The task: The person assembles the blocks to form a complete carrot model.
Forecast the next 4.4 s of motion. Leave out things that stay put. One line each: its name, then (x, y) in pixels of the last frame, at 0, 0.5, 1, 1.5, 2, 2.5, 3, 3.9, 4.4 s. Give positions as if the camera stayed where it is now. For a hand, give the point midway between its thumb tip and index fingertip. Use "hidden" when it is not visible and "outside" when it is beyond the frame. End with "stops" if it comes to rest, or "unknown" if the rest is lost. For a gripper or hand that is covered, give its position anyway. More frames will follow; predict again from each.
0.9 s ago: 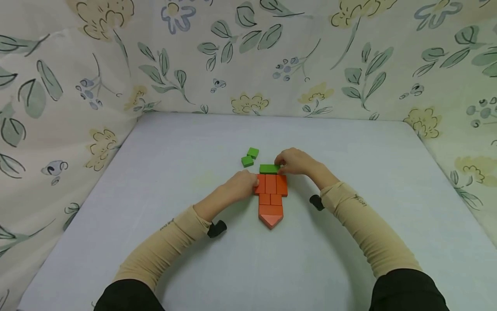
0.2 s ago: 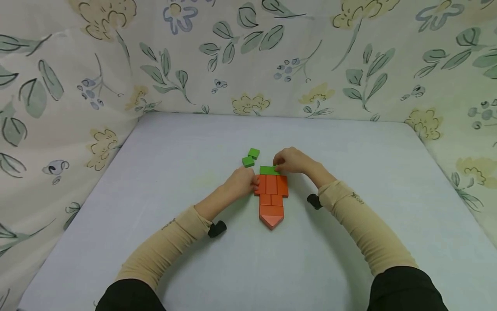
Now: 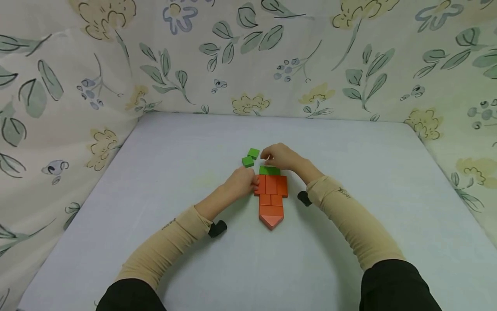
small green square block: (248, 162) (247, 161) (248, 163) (258, 160) stops
small green square block: (254, 153) (254, 153) (254, 153) (254, 153) (254, 153) (253, 151) (264, 152) (282, 160) (280, 162)
right hand: (263, 162) (249, 161) (251, 162) (261, 160) (261, 162) (258, 148) (266, 149) (285, 162) (283, 164)

